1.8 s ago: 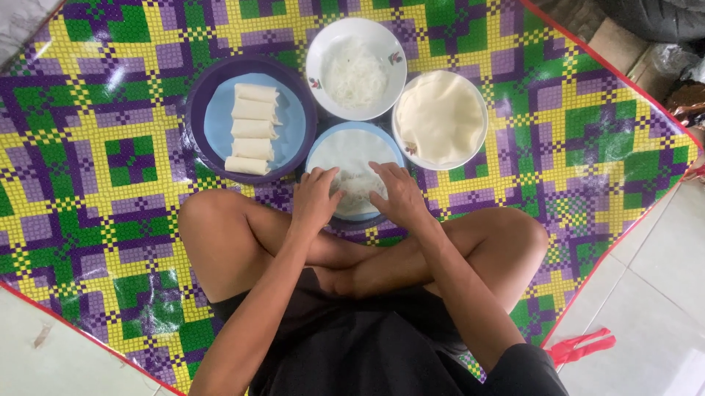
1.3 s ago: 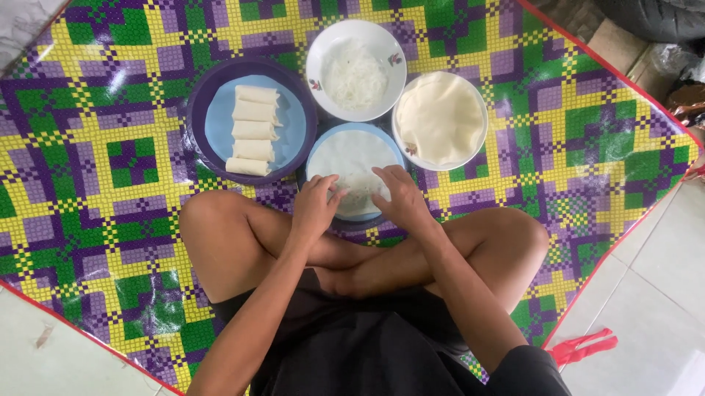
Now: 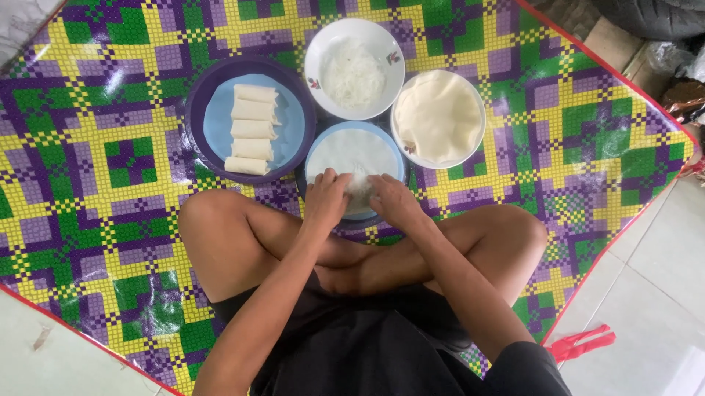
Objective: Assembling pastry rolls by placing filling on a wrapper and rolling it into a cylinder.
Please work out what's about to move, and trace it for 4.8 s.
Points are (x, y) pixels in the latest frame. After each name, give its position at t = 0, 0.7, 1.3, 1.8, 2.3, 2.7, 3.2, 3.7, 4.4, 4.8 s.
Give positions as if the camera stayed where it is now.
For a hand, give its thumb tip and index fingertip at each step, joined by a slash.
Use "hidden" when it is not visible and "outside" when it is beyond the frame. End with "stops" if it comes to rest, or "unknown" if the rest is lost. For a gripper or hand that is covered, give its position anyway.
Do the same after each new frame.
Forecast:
left hand: (348, 195)/(349, 178) (338, 202)/(337, 178) (352, 195)/(347, 172) (348, 194)/(345, 181) (349, 195)/(343, 178) (351, 197)/(350, 183) (340, 190)/(333, 189) (343, 194)/(341, 184) (317, 177)/(307, 173) (316, 188)/(305, 177)
right hand: (373, 199)/(369, 182) (375, 200)/(367, 179) (367, 194)/(362, 174) (370, 189)/(363, 179) (370, 194)/(364, 176) (370, 191)/(363, 177) (388, 183)/(384, 175) (375, 194)/(368, 178) (391, 181)/(400, 185) (386, 177)/(388, 178)

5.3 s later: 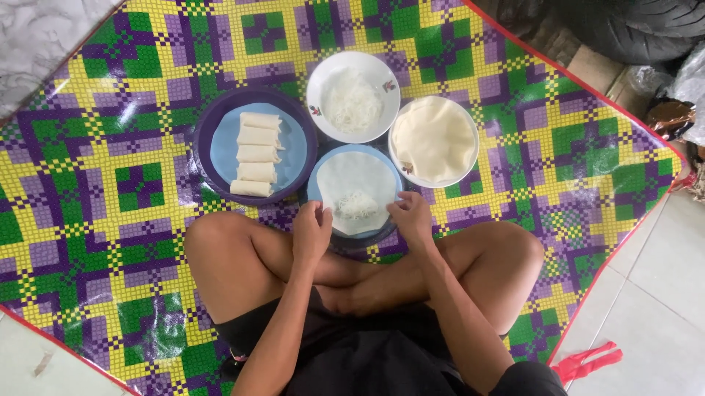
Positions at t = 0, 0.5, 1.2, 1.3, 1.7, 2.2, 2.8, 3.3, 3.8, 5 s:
pastry wrapper with white filling: (356, 195) (347, 194) (348, 188) stops
left hand: (327, 208)/(323, 208) (330, 206)/(332, 210) (337, 206)/(335, 207) (336, 205)/(335, 205) (336, 204)/(337, 202) (343, 215)/(335, 194) (344, 210)/(341, 206) (356, 208)/(355, 204) (353, 209)/(357, 207) (349, 204)/(349, 206)
right hand: (391, 206)/(400, 195) (364, 204)/(361, 200) (348, 215)/(349, 212) (348, 216)/(348, 211) (360, 225)/(349, 211) (358, 218)/(365, 205) (355, 214)/(355, 216) (359, 224)/(351, 223) (362, 201)/(363, 192) (364, 205)/(359, 202)

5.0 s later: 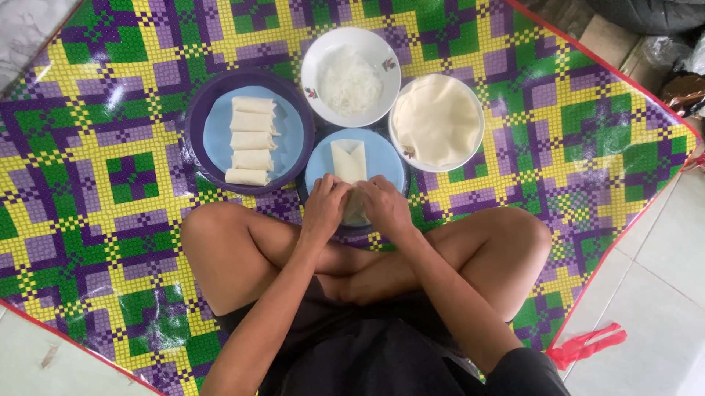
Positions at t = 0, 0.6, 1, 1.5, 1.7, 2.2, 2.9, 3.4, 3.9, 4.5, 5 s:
left hand: (348, 190)/(348, 192) (342, 209)/(348, 207) (344, 204)/(346, 204) (341, 202)/(343, 202) (351, 212)/(344, 202) (347, 191)/(341, 194) (345, 187)/(342, 187) (349, 186)/(346, 184) (347, 174)/(339, 173) (348, 170)/(342, 173) (349, 184)/(342, 176)
right hand: (364, 191)/(359, 188) (379, 211)/(357, 190) (362, 228)/(358, 194) (364, 204)/(364, 203) (360, 194)/(363, 196) (363, 191)/(366, 184) (359, 199)/(356, 186) (359, 189)/(360, 184) (363, 179)/(366, 172) (368, 169)/(367, 168) (365, 192)/(366, 174)

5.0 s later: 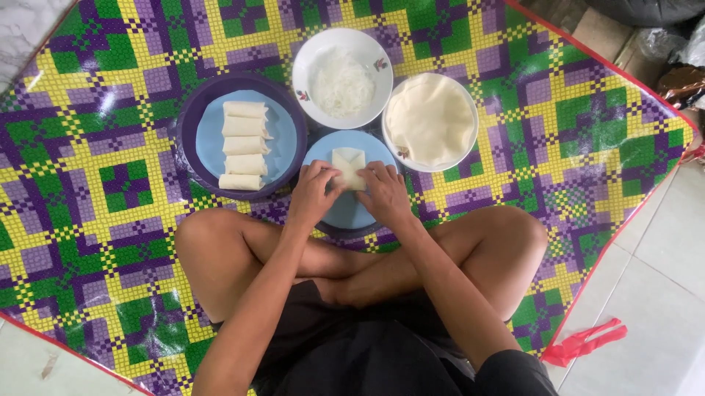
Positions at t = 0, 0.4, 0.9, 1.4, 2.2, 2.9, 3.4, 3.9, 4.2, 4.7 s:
pastry wrapper with white filling: (349, 169) (349, 172) (350, 175) (352, 182) (351, 174) (353, 171) (329, 158) (242, 91) stops
left hand: (344, 185)/(337, 177) (338, 191)/(338, 175) (336, 197)/(339, 183) (338, 198)/(338, 184) (338, 171)/(333, 164) (348, 165)/(338, 168) (315, 148)/(310, 150) (224, 86)/(218, 81) (225, 83)/(221, 82) (217, 97)/(209, 93)
right hand: (360, 193)/(361, 175) (359, 188)/(360, 173) (360, 192)/(358, 179) (361, 196)/(360, 182) (363, 175)/(364, 165) (367, 167)/(365, 157) (343, 149)/(346, 146) (256, 88)/(266, 82) (252, 89)/(255, 88) (290, 115)/(286, 109)

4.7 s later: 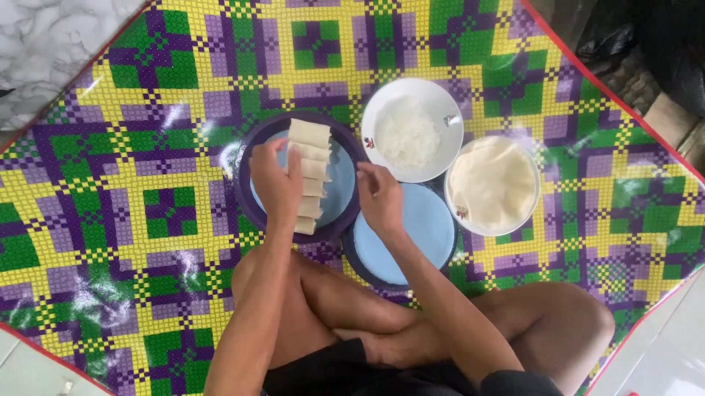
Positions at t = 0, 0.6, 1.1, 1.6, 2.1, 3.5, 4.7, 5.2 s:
left hand: (294, 149)/(286, 144) (455, 295)/(457, 268) (436, 235)/(438, 210) (396, 248)/(390, 223) (387, 257)/(374, 235) (432, 235)/(433, 205) (410, 236)/(393, 211) (433, 226)/(433, 197)
right hand: (364, 174)/(359, 166) (459, 254)/(447, 237) (460, 252)/(453, 235) (454, 253)/(451, 237) (388, 254)/(387, 224) (480, 228)/(461, 232) (445, 239)/(448, 235) (448, 241)/(451, 238)

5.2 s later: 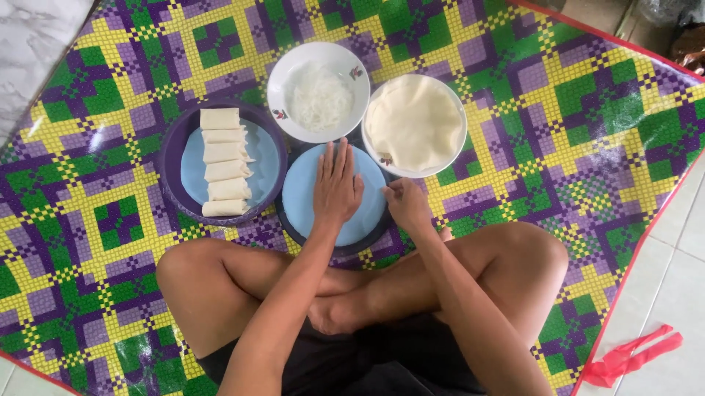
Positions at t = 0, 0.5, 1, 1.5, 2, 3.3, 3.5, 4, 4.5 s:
left hand: (359, 175)/(351, 146) (375, 226)/(381, 198) (341, 222)/(341, 222) (313, 210)/(298, 187) (360, 183)/(343, 158) (303, 225)/(292, 206) (298, 228)/(278, 205) stops
right hand: (382, 189)/(390, 187) (385, 190)/(391, 186) (399, 185)/(396, 185) (397, 191)/(390, 186) (397, 208)/(385, 191) (340, 215)/(328, 200) (299, 229)/(291, 205) (317, 205)/(312, 178) (379, 207)/(370, 180)

